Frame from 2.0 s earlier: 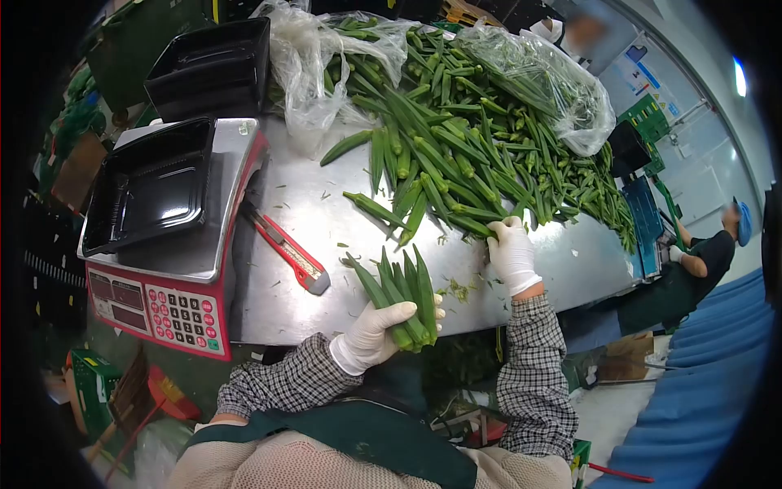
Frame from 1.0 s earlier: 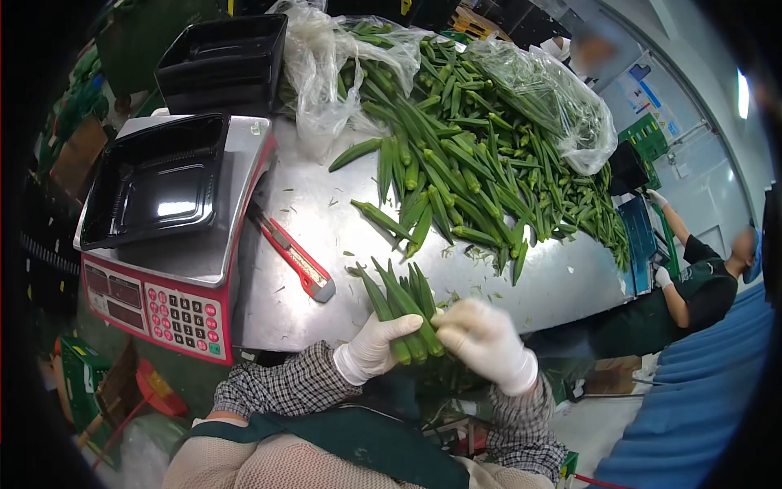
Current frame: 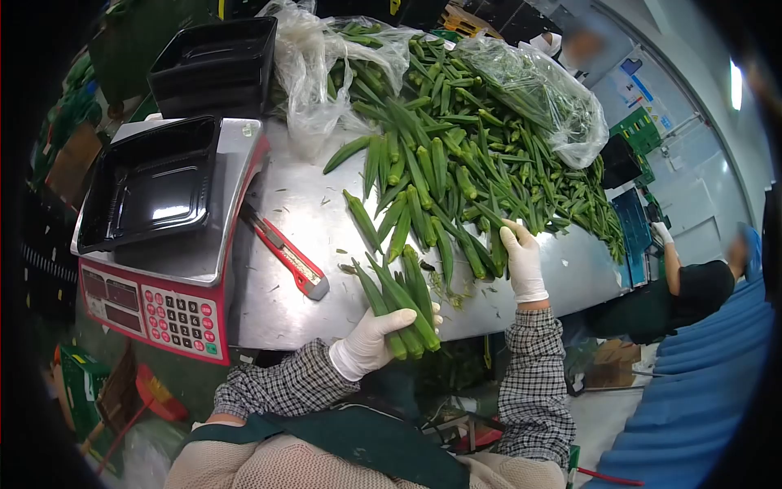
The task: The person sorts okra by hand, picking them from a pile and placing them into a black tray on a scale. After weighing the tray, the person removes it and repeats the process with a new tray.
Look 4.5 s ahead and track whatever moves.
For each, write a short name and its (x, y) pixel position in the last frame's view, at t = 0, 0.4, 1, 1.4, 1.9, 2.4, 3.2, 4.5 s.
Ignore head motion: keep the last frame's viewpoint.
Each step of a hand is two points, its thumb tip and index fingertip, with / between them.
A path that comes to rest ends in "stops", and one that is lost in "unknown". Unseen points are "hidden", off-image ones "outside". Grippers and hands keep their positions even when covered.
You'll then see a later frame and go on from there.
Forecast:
bunch of green okra: (402, 308) (400, 305) (401, 305) (401, 308) (401, 304) (213, 194) (147, 192) (147, 192)
green okra pod: hidden hidden (465, 242) (475, 252) (419, 292) hidden hidden hidden
left hand: (413, 312)/(428, 297) (410, 310)/(429, 294) (401, 309)/(428, 293) (403, 317)/(432, 291) (409, 323)/(425, 293) (208, 248)/(213, 191) (73, 230)/(76, 217) (389, 343)/(397, 338)
right hand: (502, 230)/(500, 222) (526, 246)/(508, 246) (461, 289)/(465, 272) (482, 273)/(476, 250) (405, 358)/(442, 296) (252, 292)/(213, 146) (162, 136)/(149, 122) (448, 263)/(459, 259)

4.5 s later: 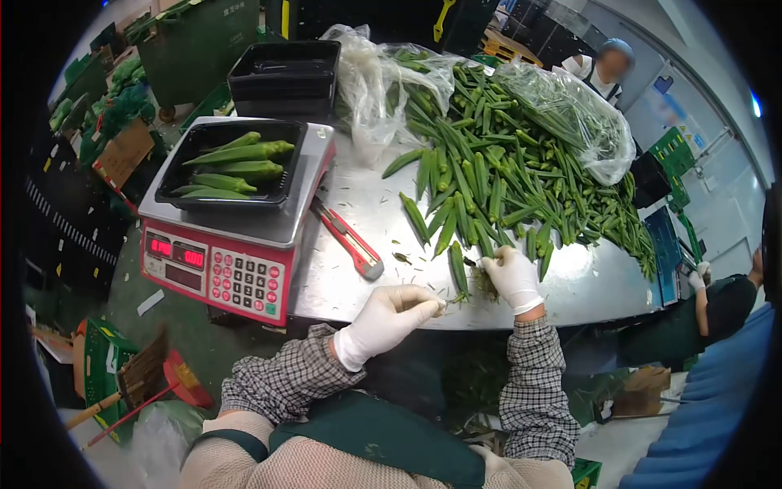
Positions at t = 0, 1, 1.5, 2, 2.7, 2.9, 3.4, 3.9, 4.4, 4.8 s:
bunch of green okra: hidden (423, 271) (438, 280) (434, 278) (427, 273) (426, 275) (421, 272) (456, 272) (312, 116) (217, 162)
left hand: (435, 308)/(442, 307) (435, 281)/(441, 290) (443, 285)/(455, 284) (440, 279)/(453, 274) (448, 298)/(453, 272) (449, 301)/(453, 273) (445, 293)/(449, 272) (456, 303)/(447, 258) (422, 273)/(424, 254) (421, 287)/(424, 265)
right hand: (487, 258)/(497, 257) (494, 197)/(493, 190) (488, 213)/(496, 196) (513, 244)/(503, 232) (508, 264)/(518, 257) (517, 258)/(517, 252) (453, 297)/(447, 279) (432, 275)/(439, 247) (263, 144)/(272, 122) (211, 159)/(212, 122)

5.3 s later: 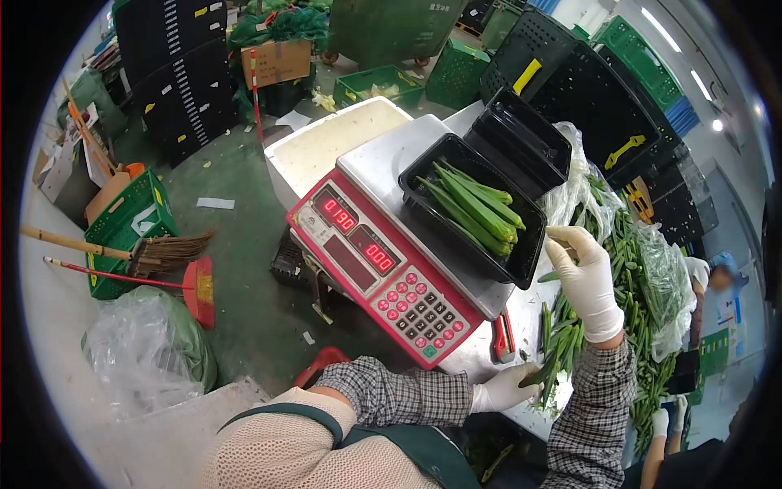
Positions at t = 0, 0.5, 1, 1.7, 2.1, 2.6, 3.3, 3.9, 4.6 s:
black plastic tray: (473, 210) (473, 210) (473, 210) (510, 242) (618, 413) (609, 432) stops
black plastic tray: (528, 134) (528, 134) (528, 134) (528, 134) (528, 134) (528, 134) (533, 130) (471, 212) (471, 212)
bunch of green okra: (470, 210) (470, 210) (470, 210) (503, 241) (618, 411) hidden hidden (612, 435) (612, 435)
bunch of green okra: hidden hidden (532, 366) (536, 369) (540, 373) (536, 374) (534, 373) (524, 390) (537, 370)
green okra pod: hidden (527, 186) (541, 351) hidden hidden hidden hidden hidden hidden
left hand: (537, 390)/(542, 378) (538, 387)/(541, 379) (541, 371)/(545, 372) (535, 387)/(544, 380) (541, 385)/(543, 380) (540, 383)/(544, 380) (542, 384)/(545, 390) (535, 384)/(542, 378) (539, 363)/(545, 375)
right hand: (550, 248)/(551, 233) (546, 234)/(549, 222) (558, 366)/(559, 359) (570, 282)/(559, 291) (609, 446)/(603, 448) (628, 390)/(640, 385) (554, 169)/(557, 167) (534, 305)/(554, 258) (593, 361)/(597, 351)

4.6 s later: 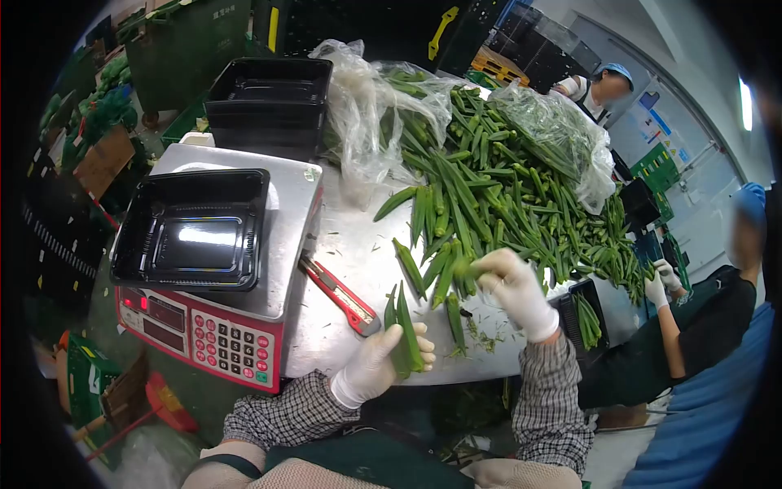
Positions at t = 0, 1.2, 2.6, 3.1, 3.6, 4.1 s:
left hand: (394, 327)/(422, 330) (408, 348)/(417, 323) (404, 347)/(415, 323) (404, 348)/(416, 319) (408, 348)/(419, 319) (396, 345)/(409, 316)
right hand: (482, 279)/(479, 266) (484, 210)/(496, 195) (435, 193)/(450, 176) (518, 252)/(491, 243) (494, 289)/(481, 277) (429, 303)/(435, 278)

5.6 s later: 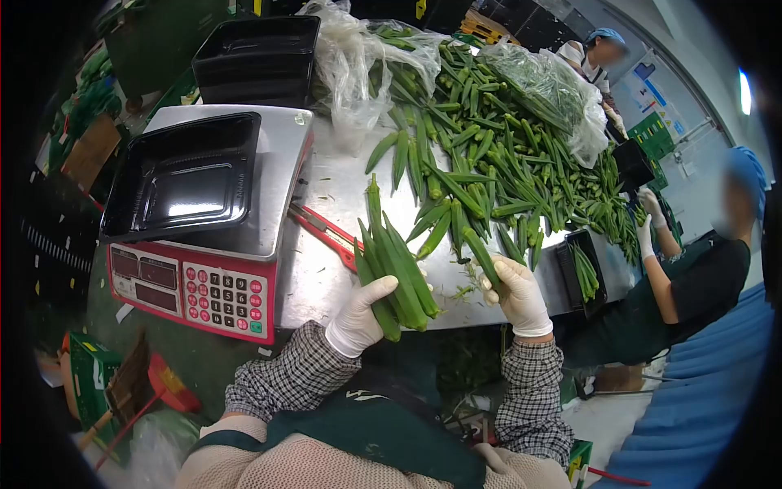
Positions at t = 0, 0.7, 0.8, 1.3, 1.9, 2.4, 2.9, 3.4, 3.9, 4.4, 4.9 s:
bunch of green okra: (392, 276) (388, 268) (374, 270) (72, 221) (157, 138) (191, 178) stops
green okra pod: (481, 257) (427, 277) (409, 288) (186, 150) hidden hidden hidden hidden hidden hidden hidden
long green okra pod: hidden hidden hidden hidden hidden hidden hidden (169, 156) (184, 162) (422, 294) (460, 309)
left hand: (393, 280)/(411, 261) (392, 288)/(412, 268) (372, 294)/(393, 267) unknown
right hand: (497, 262)/(478, 262) (437, 310)/(423, 276) (418, 298)/(404, 268) (166, 143)/(184, 133) (158, 187)/(145, 114) (183, 135)/(179, 104) (404, 166)/(398, 159) (299, 167)/(295, 155) (246, 183)/(239, 160) (434, 332)/(444, 320) (455, 346)/(470, 336)

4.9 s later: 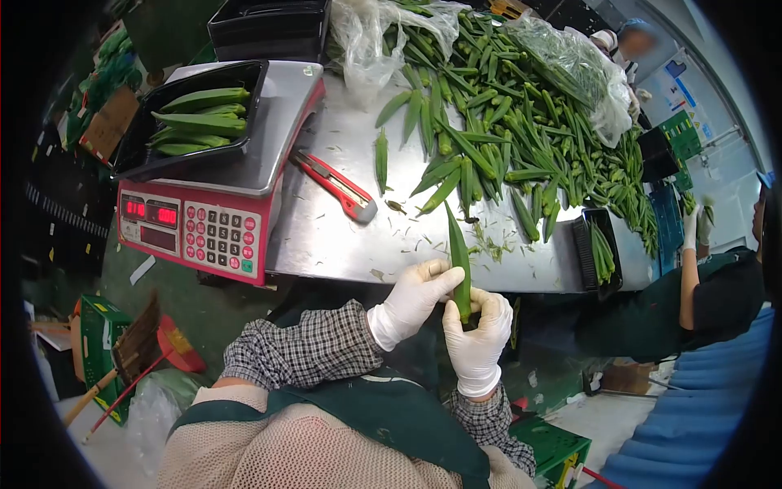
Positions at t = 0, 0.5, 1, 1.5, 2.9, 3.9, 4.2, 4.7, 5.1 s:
long green okra pod: (458, 262) (483, 270) hidden hidden hidden hidden hidden hidden hidden
bunch of green okra: hidden hidden hidden (534, 211) (412, 217) (417, 217) (414, 215) (416, 217) (426, 225)
pair of green okra pods: hidden hidden hidden hidden hidden hidden (510, 150) (513, 179) (479, 225)
left hand: (456, 270)/(463, 274) (455, 255)/(482, 284) (444, 218)/(461, 226) (441, 223)/(459, 227) (435, 228)/(449, 229) (433, 224)/(445, 214) (431, 222)/(443, 214) (433, 228)/(445, 215) (421, 214)/(452, 219)
right hand: (453, 306)/(469, 295) (476, 313)/(488, 303) (550, 280)/(554, 269) (552, 232)/(536, 231) (475, 171)/(482, 162) (491, 187)/(496, 177) (462, 225)/(464, 205) (544, 181)/(535, 181) (514, 188)/(508, 201)

